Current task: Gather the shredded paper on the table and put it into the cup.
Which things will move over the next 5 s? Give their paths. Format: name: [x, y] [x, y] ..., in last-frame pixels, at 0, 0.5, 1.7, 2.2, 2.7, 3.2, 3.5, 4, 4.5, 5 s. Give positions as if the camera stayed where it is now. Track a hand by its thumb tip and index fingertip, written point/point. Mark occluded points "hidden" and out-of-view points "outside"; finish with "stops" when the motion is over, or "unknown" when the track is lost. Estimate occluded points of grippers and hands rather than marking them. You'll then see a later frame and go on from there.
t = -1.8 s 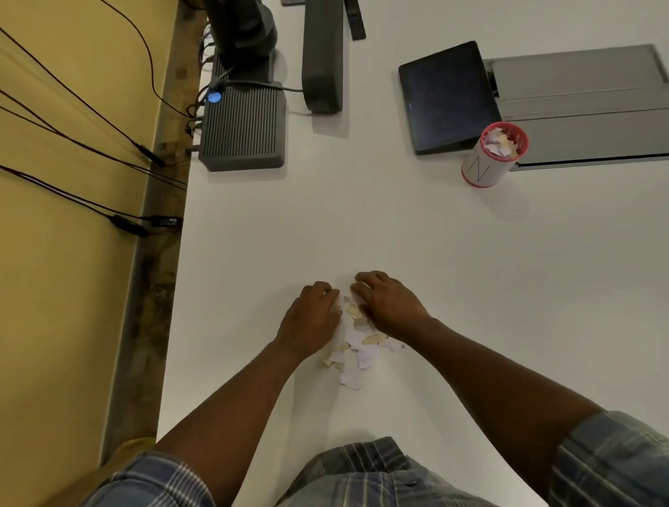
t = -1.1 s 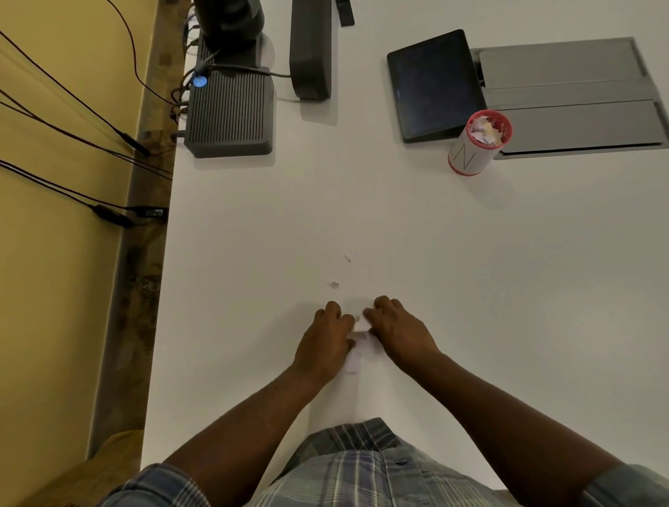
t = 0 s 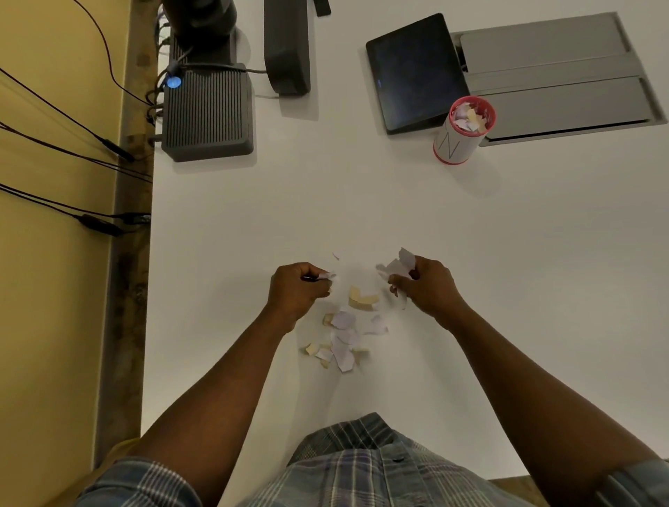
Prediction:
bunch of white paper scraps: [398, 267] [448, 207] [464, 116] [475, 120] hidden hidden hidden hidden hidden hidden
small bunch of paper scraps: [325, 276] [365, 223] [455, 106] [475, 111] [480, 117] [474, 119] [474, 119] [474, 119] [474, 119] hidden
white paper scrap: hidden hidden [461, 69] [461, 69] [461, 69] [461, 69] [461, 69] [455, 72] [462, 63] [497, 99]
left hand: [330, 284]/[329, 279] [370, 231]/[367, 228] [446, 105]/[441, 107] [473, 92]/[467, 104] [474, 120]/[476, 105] [476, 144]/[474, 122] [455, 136]/[453, 113] [403, 195]/[384, 161] stops
right hand: [394, 276]/[392, 272] [444, 212]/[436, 213] [472, 115]/[483, 106] [488, 111]/[488, 107] [494, 109]/[493, 102] [510, 98]/[500, 95] [500, 58]/[495, 61] [459, 66]/[475, 75] [474, 62]/[476, 67] [488, 97]/[493, 99]

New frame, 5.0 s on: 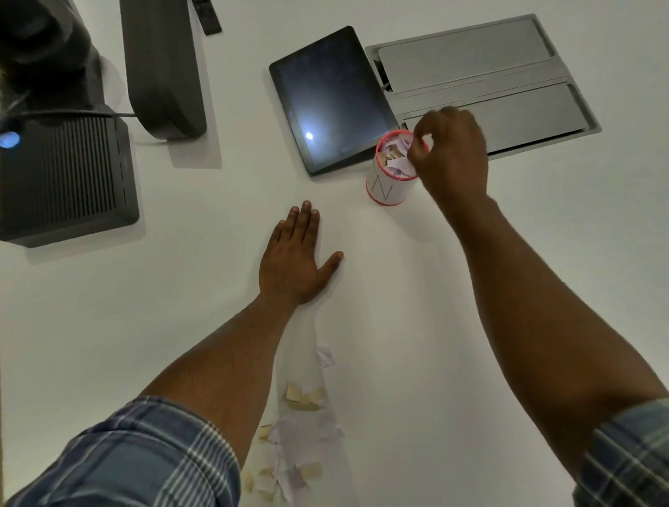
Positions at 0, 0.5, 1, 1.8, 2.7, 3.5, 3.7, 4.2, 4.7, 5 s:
white paper scrap: [426, 141] [392, 151] hidden hidden hidden hidden hidden hidden hidden hidden
bunch of white and tan paper scraps: [280, 477] [280, 477] [280, 477] [288, 459] [278, 444] [280, 470] [281, 481] [277, 456] [279, 445] [256, 424]
bunch of mixed paper scraps: [301, 416] [301, 416] [301, 416] [289, 431] [289, 416] [288, 453] [291, 472] [281, 459] [285, 450] [308, 425]
left hand: [336, 251]/[310, 211] [335, 250]/[310, 211] [314, 259]/[291, 224] [257, 464]/[255, 432] [249, 415]/[240, 381] [259, 474]/[260, 443] outside/[261, 449] [279, 479]/[269, 453] [262, 465]/[271, 457] [251, 435]/[249, 433]
right hand: [417, 134]/[423, 135] [407, 176]/[394, 156] [404, 217]/[396, 204] [309, 429]/[288, 413] [301, 376]/[292, 351] [290, 491]/[293, 428] outside/[288, 439] [293, 490]/[277, 447] [296, 464]/[283, 444] [315, 422]/[308, 425]

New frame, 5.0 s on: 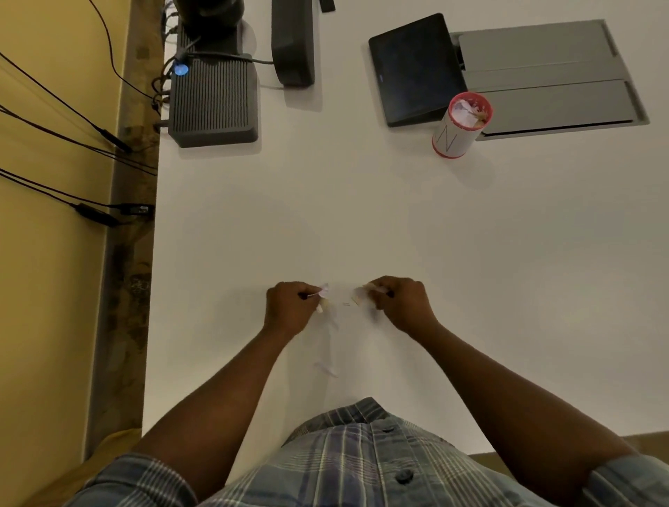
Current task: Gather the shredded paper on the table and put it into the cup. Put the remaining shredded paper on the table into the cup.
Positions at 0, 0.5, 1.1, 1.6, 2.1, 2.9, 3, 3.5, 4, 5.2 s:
bunch of white and tan paper scraps: [323, 296] [365, 223] [457, 93] [448, 93] [473, 93] [488, 114] [485, 110] hidden hidden hidden
bunch of mixed paper scraps: [366, 294] [428, 211] [480, 97] [455, 114] [474, 119] hidden hidden hidden hidden hidden
small tan paper scrap: hidden [359, 295] [359, 295] [359, 295] [359, 295] [359, 295] [359, 295] [359, 295] hidden [375, 311]
thin white paper sliver: [326, 368] [326, 368] [326, 368] [326, 368] [326, 368] [326, 368] [326, 368] [326, 368] hidden [294, 314]
left hand: [325, 292]/[322, 291] [369, 219]/[370, 223] [459, 93]/[451, 96] [450, 88]/[440, 95] [465, 86]/[464, 86] [479, 114]/[483, 100] [473, 111]/[480, 98] [316, 237]/[321, 232] [339, 369]/[320, 318] [286, 321]/[285, 311]
right hand: [372, 291]/[367, 292] [427, 213]/[427, 209] [491, 98]/[485, 106] [465, 127]/[468, 116] [508, 106]/[498, 103] [435, 202]/[438, 192] [424, 213]/[430, 199] [380, 270]/[375, 265] [347, 326]/[340, 314] [381, 313]/[375, 310]

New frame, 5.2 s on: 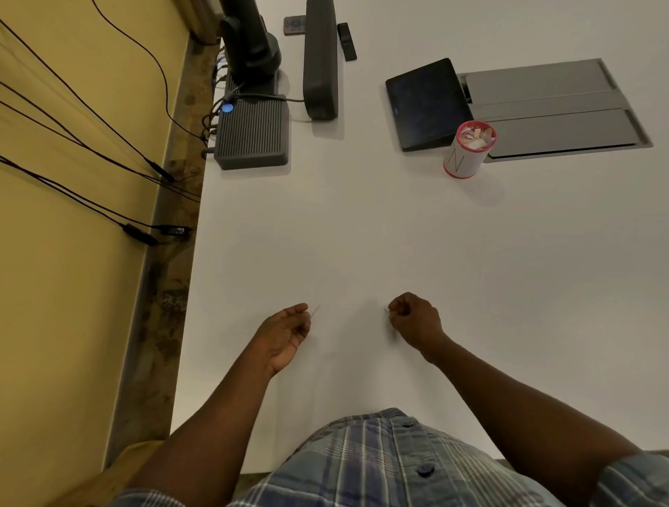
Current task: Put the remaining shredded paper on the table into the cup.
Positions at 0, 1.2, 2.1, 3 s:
small tan paper scrap: [390, 312] [507, 124] hidden hidden
thin white paper sliver: [315, 310] [467, 116] hidden hidden
left hand: [307, 317]/[307, 308] [462, 120]/[466, 111] [472, 153]/[475, 131] [421, 178]/[414, 158]
right hand: [396, 314]/[390, 310] [515, 123]/[510, 120] [474, 144]/[479, 134] [451, 164]/[461, 158]

